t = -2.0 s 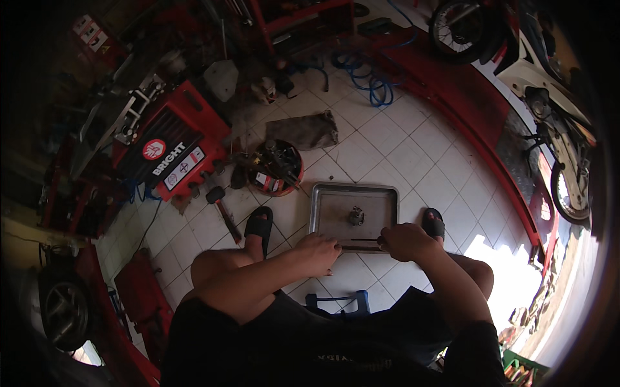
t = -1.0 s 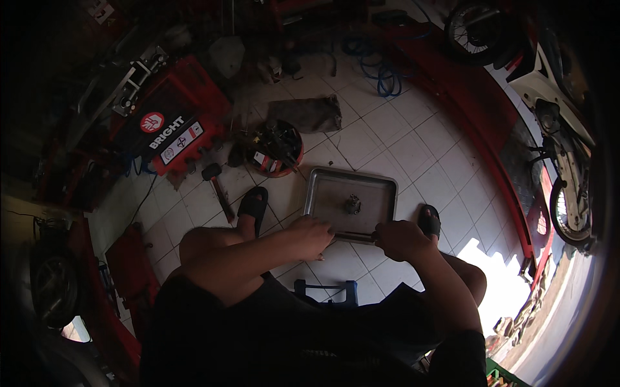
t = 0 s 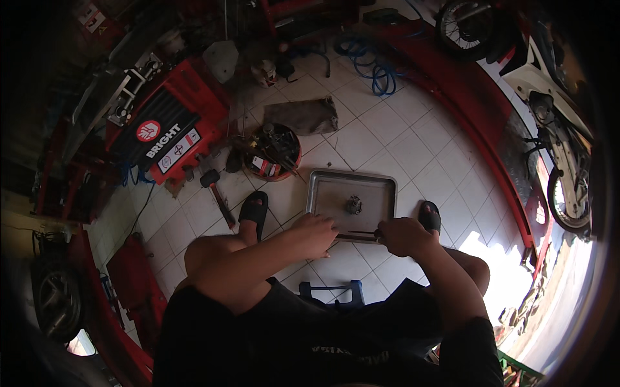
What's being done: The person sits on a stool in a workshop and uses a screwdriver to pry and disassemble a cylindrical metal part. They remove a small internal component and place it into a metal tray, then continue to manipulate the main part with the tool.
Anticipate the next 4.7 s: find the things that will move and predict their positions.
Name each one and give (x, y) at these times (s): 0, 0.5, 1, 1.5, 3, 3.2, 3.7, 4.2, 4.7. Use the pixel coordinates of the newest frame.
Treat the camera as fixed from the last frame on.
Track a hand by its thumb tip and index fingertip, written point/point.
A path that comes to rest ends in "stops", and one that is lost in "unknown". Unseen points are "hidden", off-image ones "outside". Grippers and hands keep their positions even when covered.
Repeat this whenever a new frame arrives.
left hand: (325, 254)/(327, 234) (331, 256)/(336, 232) (327, 249)/(330, 227) (326, 243)/(324, 223) (326, 244)/(328, 217) (324, 240)/(323, 217) (323, 248)/(328, 220) (326, 247)/(328, 224) (327, 253)/(330, 230)

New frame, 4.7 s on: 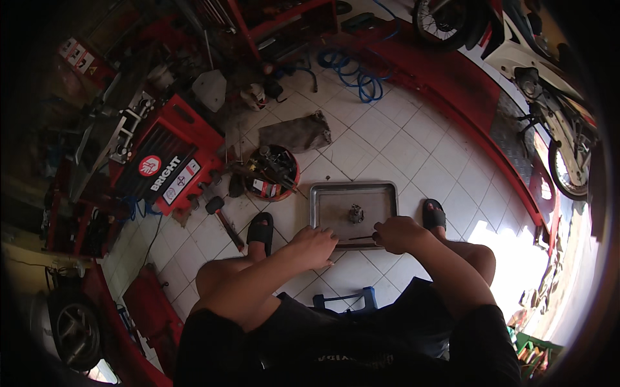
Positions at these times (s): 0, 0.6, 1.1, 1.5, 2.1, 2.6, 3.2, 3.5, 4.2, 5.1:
right hand: (383, 241)/(386, 236) (387, 243)/(390, 239) (386, 247)/(386, 243) (384, 247)/(383, 239) (384, 245)/(385, 244) (381, 248)/(383, 240) (380, 250)/(382, 244) stops

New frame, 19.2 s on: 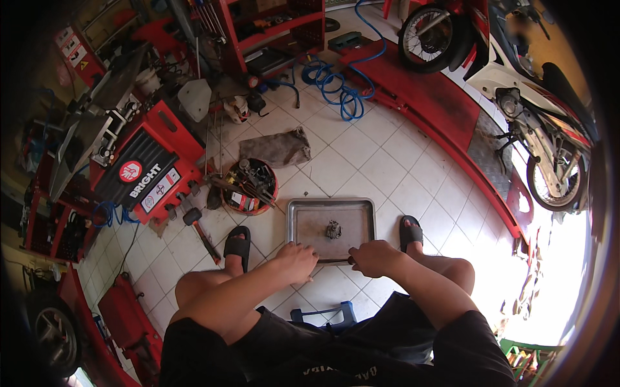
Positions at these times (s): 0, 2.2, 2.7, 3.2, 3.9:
long dark screwdriver: (349, 260) hidden hidden (545, 265) (439, 185)
right hand: (355, 270)/(359, 259) (448, 230)/(427, 201) (464, 225)/(435, 196) (572, 258)/(565, 229) (417, 200)/(413, 200)

